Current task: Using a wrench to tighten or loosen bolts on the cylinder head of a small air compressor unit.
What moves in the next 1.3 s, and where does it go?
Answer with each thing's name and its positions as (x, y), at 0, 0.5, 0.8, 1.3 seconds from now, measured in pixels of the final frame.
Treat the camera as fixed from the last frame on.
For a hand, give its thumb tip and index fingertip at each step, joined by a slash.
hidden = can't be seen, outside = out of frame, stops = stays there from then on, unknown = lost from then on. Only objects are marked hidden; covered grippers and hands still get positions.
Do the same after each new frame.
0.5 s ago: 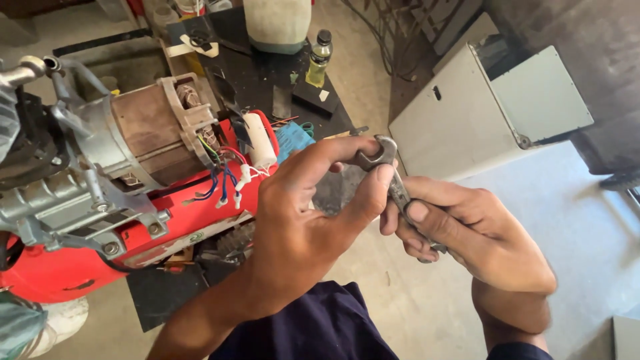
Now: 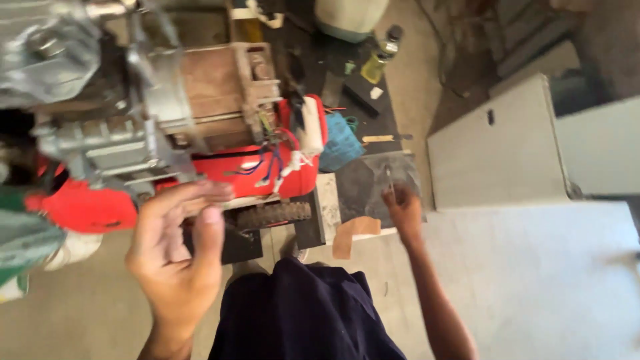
metal open-end wrench: (390, 186) (342, 192) hidden hidden
left hand: (216, 208)/(203, 187) (97, 262)/(85, 254) (66, 251)/(53, 243) outside
right hand: (386, 190)/(390, 193) (341, 195)/(345, 187) (343, 191)/(345, 188) (355, 187)/(360, 181)

